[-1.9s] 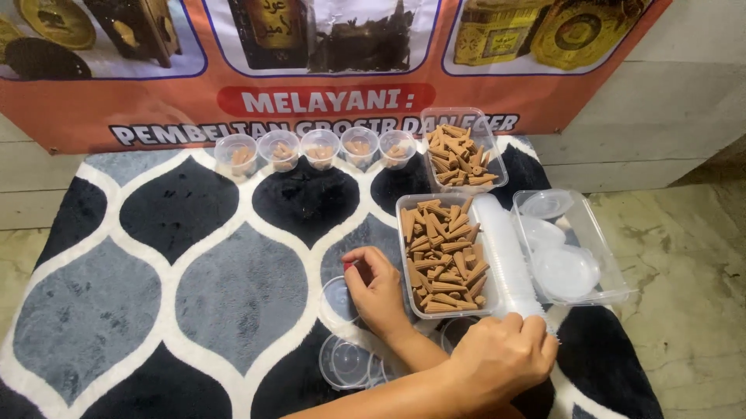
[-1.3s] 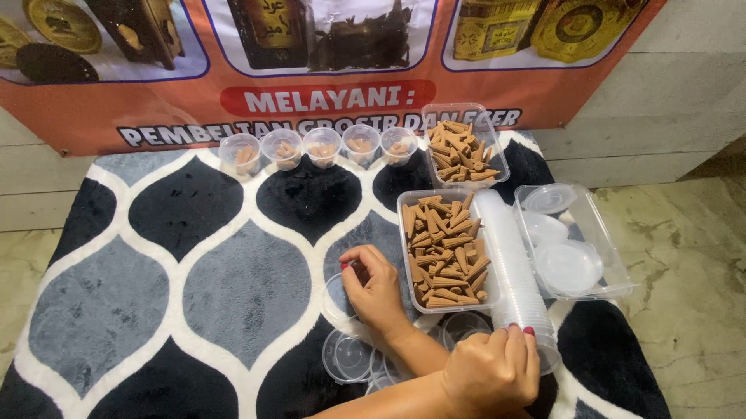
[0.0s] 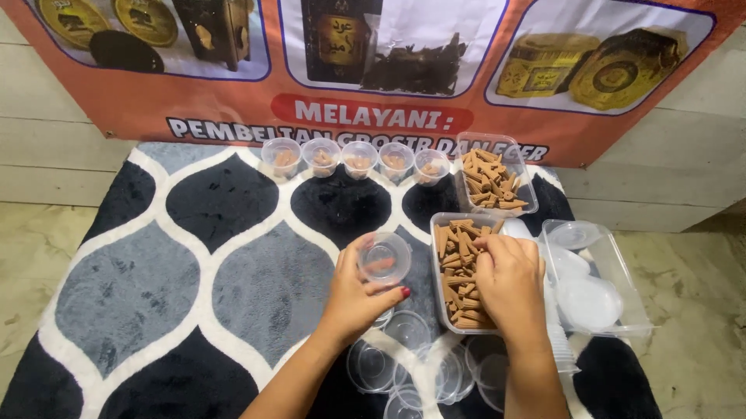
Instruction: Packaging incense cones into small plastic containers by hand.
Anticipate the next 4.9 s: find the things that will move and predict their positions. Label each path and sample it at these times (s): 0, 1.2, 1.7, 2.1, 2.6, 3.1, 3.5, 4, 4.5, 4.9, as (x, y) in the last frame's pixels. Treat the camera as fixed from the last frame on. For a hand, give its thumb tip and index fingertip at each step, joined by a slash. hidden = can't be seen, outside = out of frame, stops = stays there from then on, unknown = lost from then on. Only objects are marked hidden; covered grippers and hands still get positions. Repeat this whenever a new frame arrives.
small clear plastic cup: (384, 260) (408, 289) (405, 283) (409, 285) (410, 292) (411, 295) (410, 290) (407, 291) (403, 292) (404, 285)
left hand: (411, 294)/(372, 237) (415, 319)/(409, 263) (414, 312)/(404, 259) (418, 314)/(406, 260) (417, 322)/(411, 264) (422, 323)/(413, 269) (418, 321)/(408, 264) (417, 320)/(410, 265) (418, 323)/(411, 267) (414, 315)/(403, 261)
right hand: (489, 254)/(474, 250) (414, 295)/(408, 292) (464, 272)/(455, 267) (452, 284)/(447, 277) (419, 284)/(418, 282) (425, 278)/(424, 271) (452, 272)/(441, 267) (418, 277)/(419, 270) (425, 284)/(407, 289) (467, 277)/(466, 274)

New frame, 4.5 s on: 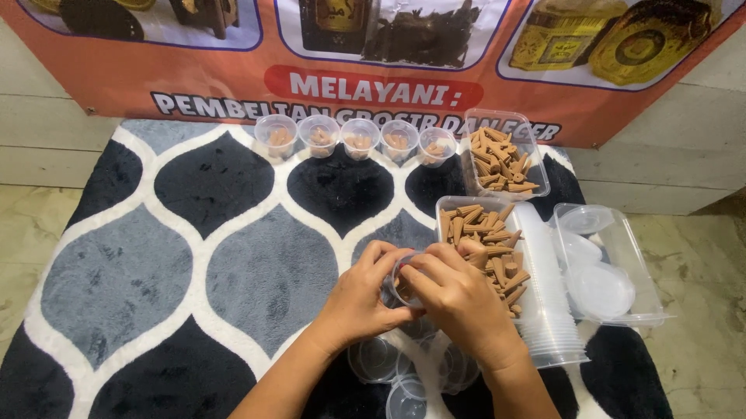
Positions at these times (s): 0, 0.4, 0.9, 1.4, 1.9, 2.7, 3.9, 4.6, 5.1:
small clear plastic cup: (408, 280) (409, 273) (409, 273) (410, 280) (411, 275) (411, 282) (344, 226) (374, 259) (372, 261)
round clear plastic lid: hidden hidden hidden hidden hidden hidden (374, 289) (377, 255) (373, 258)
left hand: (424, 313)/(416, 254) (419, 305)/(408, 248) (419, 305)/(408, 248) (421, 313)/(415, 253) (419, 306)/(409, 249) (420, 314)/(413, 254) (359, 250)/(336, 202) (368, 254)/(376, 226) (372, 262)/(372, 226)
right hand: (432, 273)/(413, 279) (475, 265)/(474, 262) (466, 276)/(470, 272) (416, 285)/(417, 282) (464, 266)/(459, 254) (439, 267)/(443, 264) (361, 322)/(380, 280) (366, 282)/(380, 251) (388, 265)/(394, 231)

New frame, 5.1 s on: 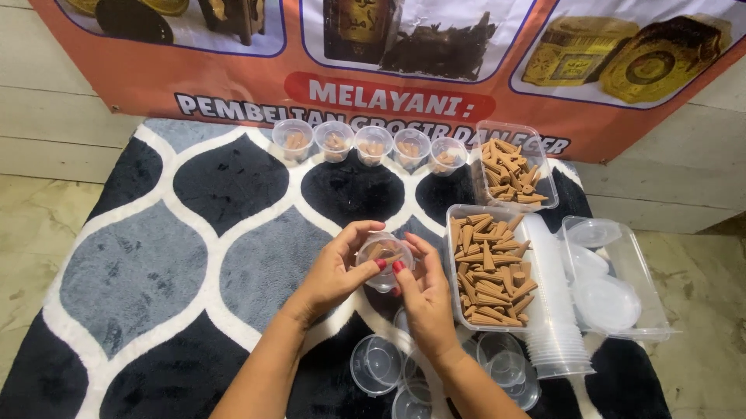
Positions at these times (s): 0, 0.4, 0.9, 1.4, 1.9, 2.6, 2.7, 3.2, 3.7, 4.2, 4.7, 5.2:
right hand: (399, 268)/(406, 235) (399, 258)/(401, 239) (402, 255)/(405, 237) (400, 256)/(404, 238) (400, 255)/(403, 239) (390, 263)/(405, 241) (388, 266)/(400, 241) (395, 260)/(408, 242) (399, 259)/(409, 249) (395, 259)/(405, 249) (399, 253)/(411, 240) (398, 254)/(407, 239)

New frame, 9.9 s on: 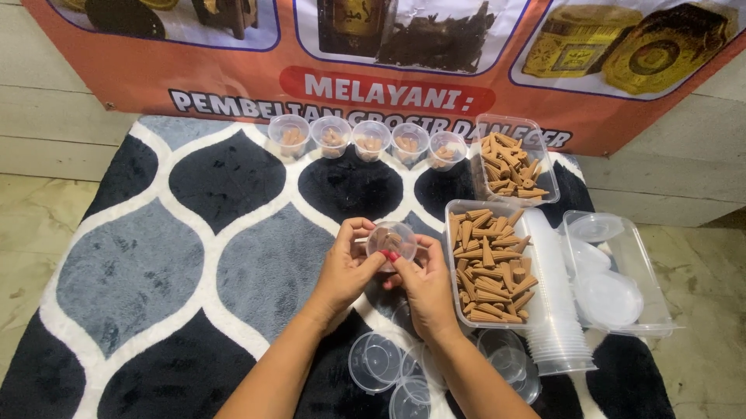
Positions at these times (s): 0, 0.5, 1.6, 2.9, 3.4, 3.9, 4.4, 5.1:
small clear plastic cup: (389, 248) (391, 248) (391, 257) (387, 264) (394, 251) (383, 252) stops
round clear plastic lid: (392, 247) (393, 247) (393, 256) (388, 263) (397, 249) (384, 251) stops
left hand: (386, 256)/(374, 230) (382, 252)/(376, 229) (383, 258)/(392, 235) (383, 248)/(387, 241) (381, 263)/(373, 237) (377, 249)/(376, 231) (374, 252)/(370, 232) (376, 253)/(379, 223)

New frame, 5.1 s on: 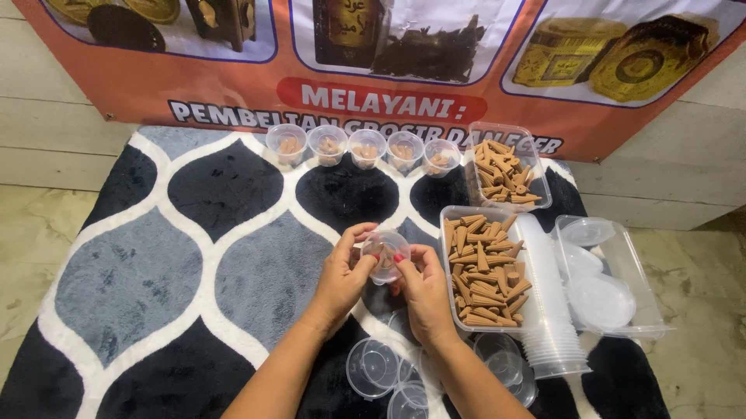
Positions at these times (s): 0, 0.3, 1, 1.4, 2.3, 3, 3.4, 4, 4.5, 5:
left hand: (373, 259)/(376, 230) (378, 262)/(373, 239) (379, 256)/(380, 232) (375, 255)/(371, 234) (379, 262)/(376, 237) (381, 249)/(380, 239) (375, 246)/(372, 243) (377, 243)/(373, 243) (371, 248)/(368, 234) (369, 249)/(369, 242)

